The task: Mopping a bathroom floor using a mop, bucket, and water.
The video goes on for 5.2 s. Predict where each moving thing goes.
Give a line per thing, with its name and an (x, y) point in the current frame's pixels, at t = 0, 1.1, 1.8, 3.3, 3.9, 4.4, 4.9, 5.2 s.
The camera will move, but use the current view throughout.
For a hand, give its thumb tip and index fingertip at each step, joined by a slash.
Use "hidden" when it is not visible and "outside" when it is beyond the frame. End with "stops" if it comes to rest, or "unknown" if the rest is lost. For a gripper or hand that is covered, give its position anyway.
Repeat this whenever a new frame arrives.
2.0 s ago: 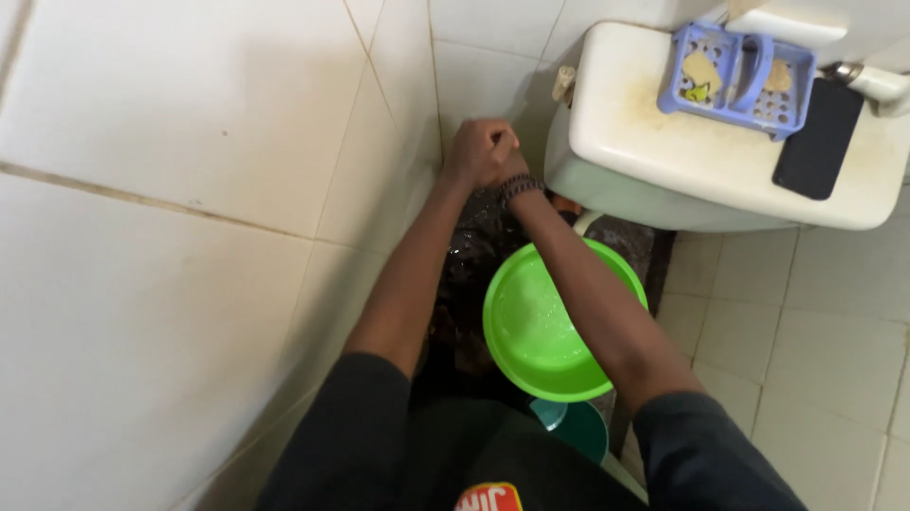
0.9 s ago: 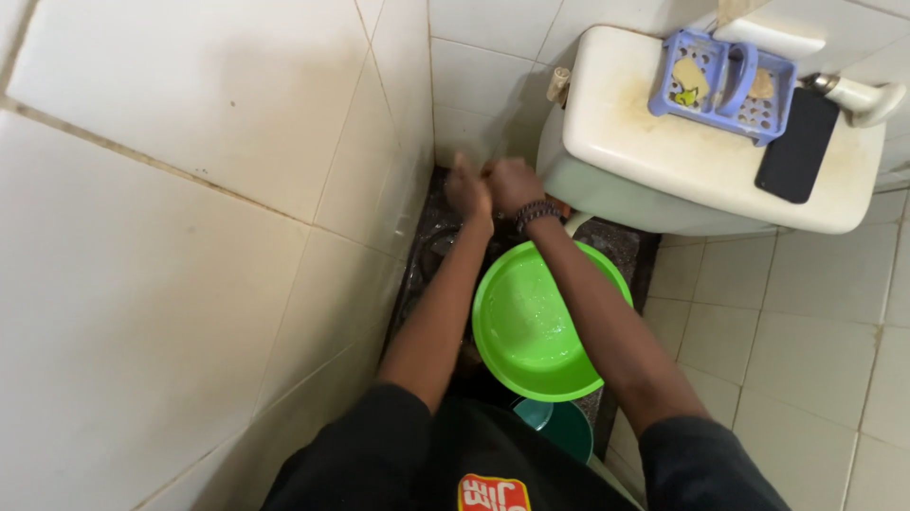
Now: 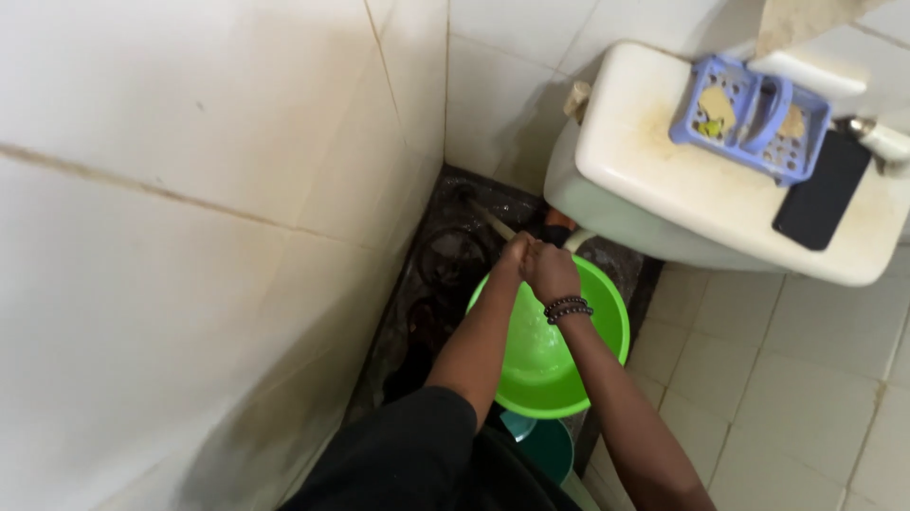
wooden-handled mop: (500, 229) (498, 215) (491, 228) (471, 215) (493, 232) (488, 211) (493, 204) (498, 193)
left hand: (533, 235)/(531, 240) (518, 217)/(518, 225) (509, 235)/(500, 243) (506, 212)/(502, 209) (526, 247)/(519, 248) (517, 226)/(516, 231) (516, 228)/(520, 237) (523, 206)/(532, 212)
right hand: (527, 254)/(531, 252) (516, 241)/(523, 240) (498, 259)/(507, 260) (478, 197)/(490, 210) (505, 254)/(513, 253) (502, 227)/(502, 215) (511, 216)/(505, 210) (524, 195)/(522, 191)

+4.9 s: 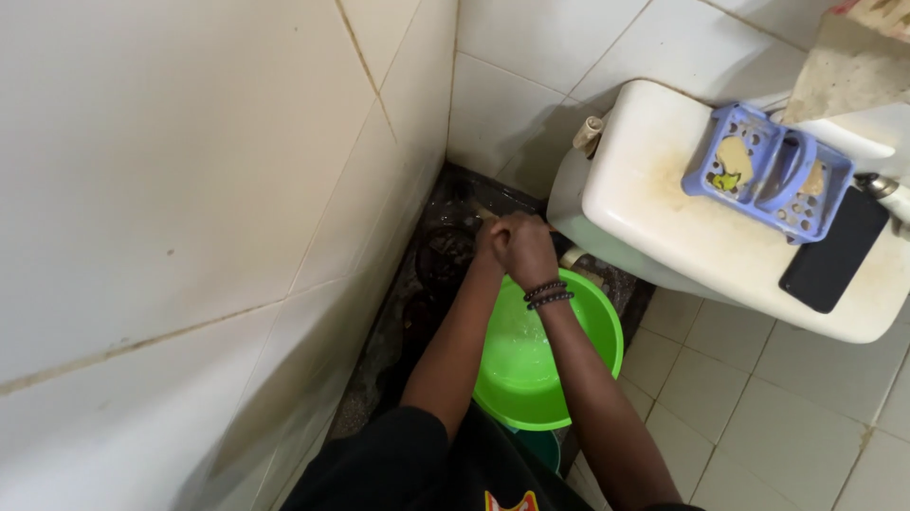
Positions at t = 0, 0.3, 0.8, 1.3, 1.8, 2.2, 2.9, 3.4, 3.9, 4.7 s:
wooden-handled mop: (486, 216) (491, 205) (502, 216) (496, 238) (494, 222) (496, 202) (498, 228) (489, 232) (479, 214) (498, 242)
left hand: (510, 236)/(513, 246) (518, 215)/(527, 222) (500, 219)/(519, 229) (514, 231)/(519, 228) (509, 214)/(519, 212) (514, 195)/(526, 196) (513, 225)/(523, 231) (504, 229)/(508, 233) (493, 216)/(495, 223) (508, 238)/(513, 248)
right hand: (502, 237)/(496, 231) (517, 215)/(515, 211) (523, 243)/(523, 239) (519, 271)/(513, 266) (511, 251)/(507, 249) (521, 210)/(520, 207) (522, 262)/(515, 247) (509, 270)/(506, 264) (484, 239)/(488, 240) (510, 287)/(508, 283)

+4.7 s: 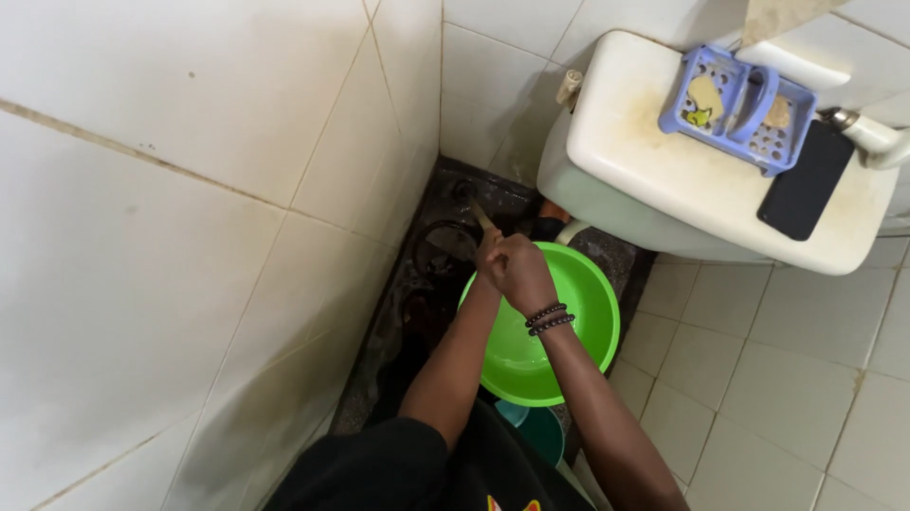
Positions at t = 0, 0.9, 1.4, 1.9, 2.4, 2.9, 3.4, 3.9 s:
wooden-handled mop: (485, 223) (476, 179) (464, 192) (476, 223) (470, 208) (486, 201) (488, 194) (485, 180)
left hand: (496, 223)/(501, 233) (475, 198)/(482, 202) (471, 201)/(471, 217) (492, 227)/(498, 230) (502, 217)/(508, 226) (508, 204)/(512, 207) (503, 206)/(506, 212) (505, 198)/(506, 206)
right hand: (496, 260)/(494, 256) (492, 200)/(492, 196) (462, 210)/(465, 212) (484, 248)/(483, 238) (480, 219)/(479, 214) (508, 218)/(507, 212) (505, 211)/(507, 204) (503, 195)/(505, 189)

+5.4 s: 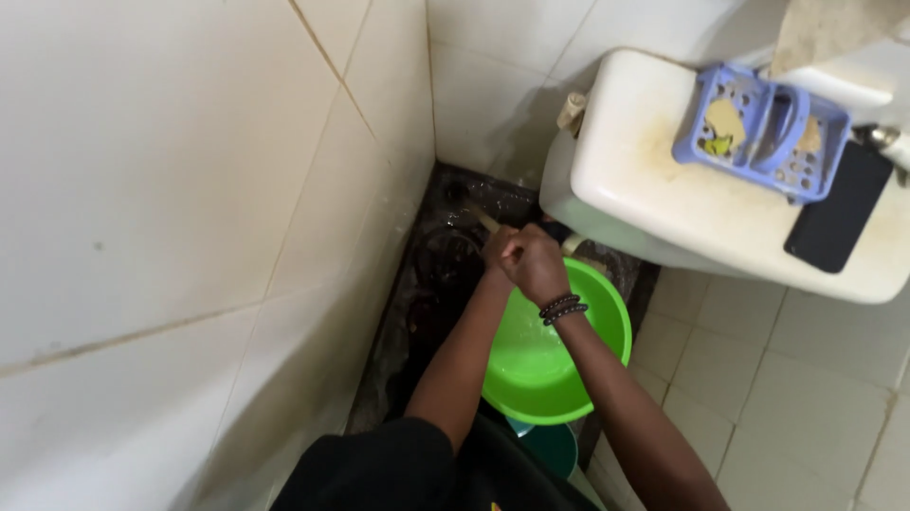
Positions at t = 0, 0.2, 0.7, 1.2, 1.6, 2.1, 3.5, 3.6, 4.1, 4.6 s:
wooden-handled mop: (488, 221) (494, 234) (482, 239) (478, 232) (485, 235) (469, 260) (480, 242) (477, 239) (470, 230) (464, 262)
left hand: (520, 235)/(519, 247) (517, 237)/(520, 243) (523, 248)/(519, 259) (501, 237)/(495, 253) (501, 236)/(505, 241) (481, 272)/(483, 289) (504, 238)/(505, 247) (499, 239)/(498, 249) (498, 233)/(499, 237) (495, 260)/(494, 270)
right hand: (506, 259)/(508, 256) (518, 272)/(517, 264) (499, 272)/(497, 267) (490, 271)/(491, 266) (499, 264)/(501, 261) (465, 316)/(466, 313) (491, 282)/(490, 279) (491, 282)/(489, 278) (471, 262)/(473, 262) (467, 321)/(464, 319)

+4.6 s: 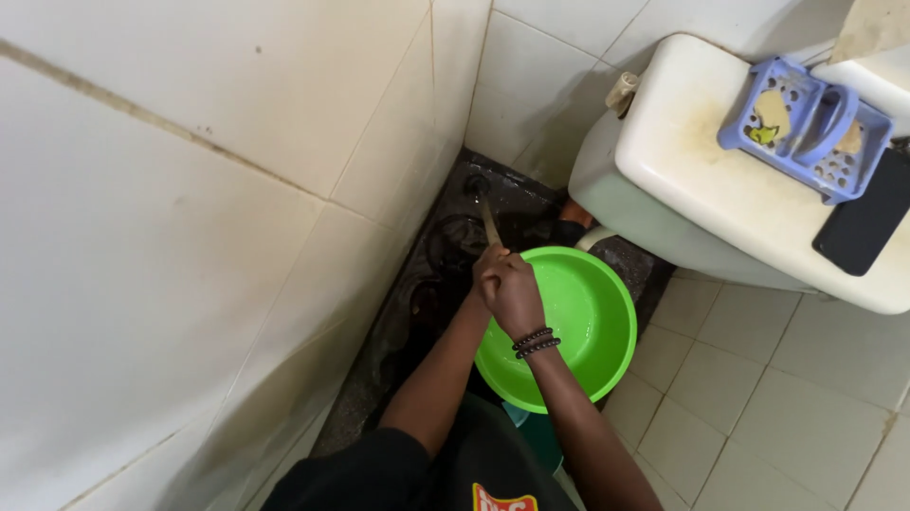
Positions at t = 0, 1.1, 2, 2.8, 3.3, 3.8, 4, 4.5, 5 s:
wooden-handled mop: (491, 231) (498, 184) (499, 203) (499, 209) (470, 196) (487, 204) (487, 190) (486, 178) (504, 198)
left hand: (516, 240)/(514, 250) (516, 199)/(520, 213) (515, 213)/(514, 219) (515, 223)/(502, 238) (475, 211)/(476, 210) (540, 225)/(517, 192) (542, 203)/(540, 186) (536, 186)/(535, 178) (539, 170)/(538, 158)
right hand: (492, 280)/(489, 277) (507, 208)/(510, 207) (510, 230)/(512, 224) (507, 237)/(509, 234) (453, 222)/(461, 217) (515, 207)/(514, 199) (517, 196)/(516, 186) (515, 170)/(515, 164) (516, 135)/(519, 140)

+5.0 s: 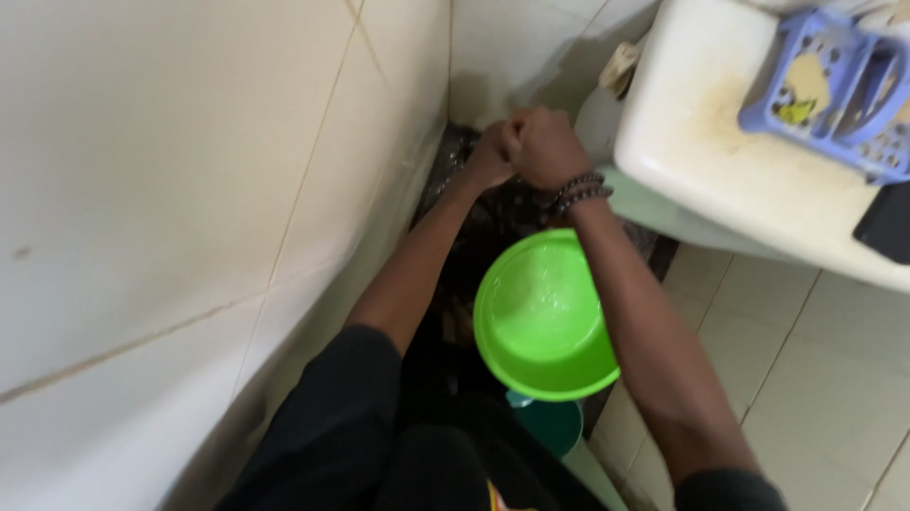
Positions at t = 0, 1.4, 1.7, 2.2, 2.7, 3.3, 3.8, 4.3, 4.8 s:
wooden-handled mop: (498, 199) (500, 195) (501, 200) (506, 206) (505, 209) (508, 208) (494, 239) (479, 269) (475, 262)
left hand: (533, 158)/(530, 144) (519, 145)/(512, 137) (521, 152)/(505, 147) (531, 158)/(526, 151) (530, 155)/(518, 152) (531, 156)/(526, 152) (525, 296)/(511, 292) (486, 350)/(488, 351) (482, 335)/(480, 337)
right hand: (504, 134)/(508, 138) (494, 116)/(501, 119) (501, 125)/(509, 133) (508, 132)/(513, 137) (502, 133)/(508, 138) (509, 139)/(512, 142) (502, 321)/(508, 297) (477, 385)/(491, 353) (482, 377)/(493, 350)

